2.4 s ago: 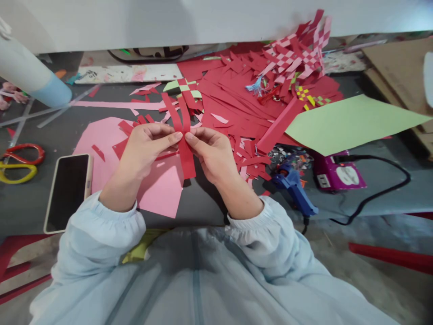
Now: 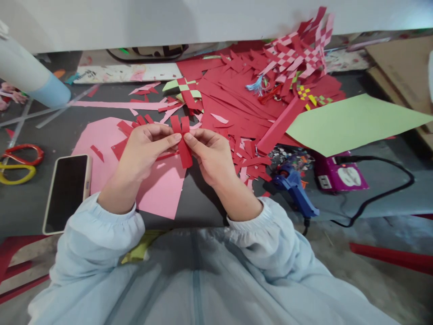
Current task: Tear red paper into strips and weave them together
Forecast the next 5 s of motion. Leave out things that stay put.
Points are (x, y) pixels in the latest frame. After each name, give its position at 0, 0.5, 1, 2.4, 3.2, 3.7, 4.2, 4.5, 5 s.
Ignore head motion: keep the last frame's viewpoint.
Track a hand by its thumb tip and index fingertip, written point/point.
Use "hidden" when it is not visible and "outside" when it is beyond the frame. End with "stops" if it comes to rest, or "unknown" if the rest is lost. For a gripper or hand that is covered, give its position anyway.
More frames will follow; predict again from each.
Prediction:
red paper strip: (183, 142) (183, 140) (183, 139) (182, 134) (181, 132) (181, 130) (180, 130) (179, 128) (180, 126)

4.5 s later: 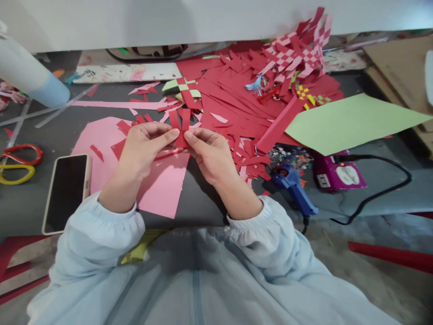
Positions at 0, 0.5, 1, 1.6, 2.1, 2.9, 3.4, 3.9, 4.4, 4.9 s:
red paper strip: (179, 127) (180, 125) (179, 124) (179, 123) (180, 121) (168, 114) (157, 106) (176, 121) (178, 132) (162, 152)
red paper strip: hidden hidden hidden hidden hidden (197, 118) (205, 121) hidden hidden hidden
left hand: (181, 131)/(177, 135) (183, 134)/(179, 136) (182, 132)/(178, 135) (184, 135)/(180, 141) (183, 135)/(180, 138) (173, 125)/(171, 128) (160, 113)/(157, 120) (183, 134)/(176, 138) (171, 115)/(172, 140) (167, 121)/(168, 129)
right hand: (184, 134)/(186, 136) (182, 134)/(186, 138) (183, 134)/(185, 138) (185, 134)/(189, 137) (183, 135)/(186, 139) (190, 129)/(192, 135) (243, 108)/(215, 111) (183, 136)/(191, 113) (174, 142)/(176, 147) (160, 195)/(164, 197)

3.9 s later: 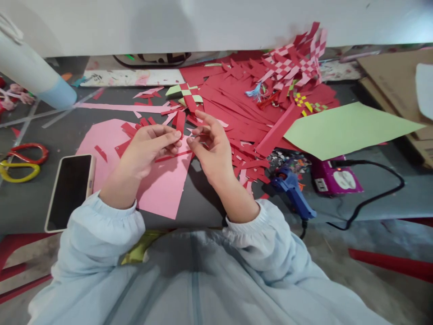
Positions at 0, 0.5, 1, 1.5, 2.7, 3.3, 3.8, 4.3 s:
red paper strip: (180, 124) (182, 134) (166, 153) (184, 145) (181, 154) (191, 139) stops
left hand: (187, 136)/(180, 140) (175, 118)/(176, 142) (171, 124)/(172, 131) (188, 132)/(184, 140) (190, 144)/(182, 157) (193, 147)/(190, 134) (193, 146)/(186, 154) (193, 147)/(185, 156)
right hand: (187, 139)/(195, 117) (178, 144)/(179, 148) (163, 194)/(167, 197) (185, 137)/(187, 145) (189, 132)/(191, 139) (200, 120)/(201, 134) (206, 116)/(206, 131) (205, 117)/(206, 133)

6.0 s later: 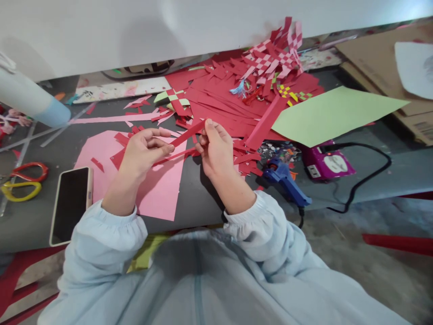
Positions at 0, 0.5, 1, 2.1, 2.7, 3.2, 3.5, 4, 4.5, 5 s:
red paper strip: (187, 135) (189, 136) (163, 120) (129, 143) (133, 140) stops
red paper strip: hidden hidden hidden hidden (194, 131) (193, 134) (167, 136) (155, 140) (141, 139) (169, 147)
left hand: (177, 148)/(169, 139) (177, 149)/(173, 142) (154, 135)/(148, 129) (127, 135)/(124, 124) (140, 137)/(146, 134) (151, 141)/(158, 140) (175, 142)/(171, 148) (148, 124)/(146, 133) (124, 113)/(127, 124) (174, 147)/(170, 150)
right hand: (206, 115)/(206, 129) (206, 116)/(208, 130) (213, 117)/(214, 129) (217, 115)/(218, 127) (202, 145)/(191, 138) (202, 144)/(190, 133) (180, 146)/(169, 142) (171, 162)/(161, 160) (177, 171)/(156, 166) (170, 149)/(171, 146)

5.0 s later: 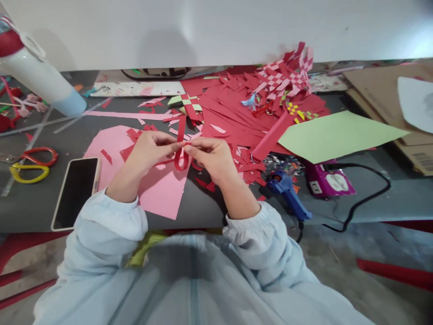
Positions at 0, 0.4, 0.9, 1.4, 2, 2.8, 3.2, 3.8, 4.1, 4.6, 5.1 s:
red paper strip: (181, 146) (190, 154) (190, 157) (189, 159) (190, 158) (189, 155) (189, 156) (191, 153) (199, 145) (197, 140) (167, 131)
left hand: (186, 146)/(180, 149) (186, 159)/(186, 162) (185, 161)/(187, 163) (185, 163)/(186, 166) (192, 158)/(191, 161) (199, 160)/(187, 166) (197, 159)/(186, 167) (198, 161)/(187, 167) (197, 164)/(189, 167) (185, 152)/(182, 159) (147, 126)/(143, 132)
right hand: (182, 148)/(183, 145) (190, 138)/(193, 137) (189, 138)/(196, 144) (188, 139)/(195, 145) (188, 138)/(194, 145) (191, 135)/(196, 141) (190, 135)/(196, 142) (196, 130)/(201, 140) (207, 124)/(211, 136) (212, 123)/(218, 138) (185, 138)/(191, 140)

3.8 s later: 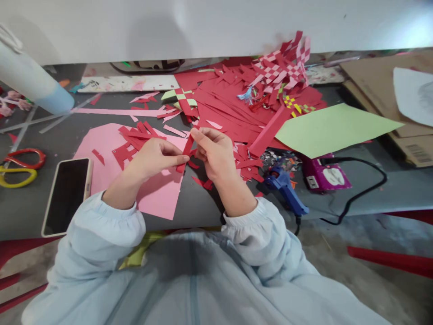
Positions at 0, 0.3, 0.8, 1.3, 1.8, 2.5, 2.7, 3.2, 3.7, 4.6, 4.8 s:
red paper strip: (186, 152) (194, 143) (191, 138) (159, 130) (156, 129) (171, 116) (183, 116) (163, 122) (160, 135) (156, 132) (155, 130)
left hand: (193, 160)/(183, 166) (192, 162)/(184, 166) (180, 151)/(177, 158) (138, 125)/(135, 131) (134, 127)/(132, 132) (140, 116)/(140, 124) (119, 109)/(124, 111) (110, 128)/(115, 119) (137, 142)/(145, 137) (136, 136)/(152, 130) (136, 139)/(152, 132)
right hand: (191, 127)/(196, 137) (202, 121)/(207, 133) (207, 119)/(214, 135) (179, 136)/(186, 138) (177, 128)/(181, 130) (189, 121)/(193, 124) (196, 116)/(198, 121) (179, 131)/(180, 126) (183, 133)/(181, 125) (181, 144)/(173, 144) (180, 145)/(171, 146)

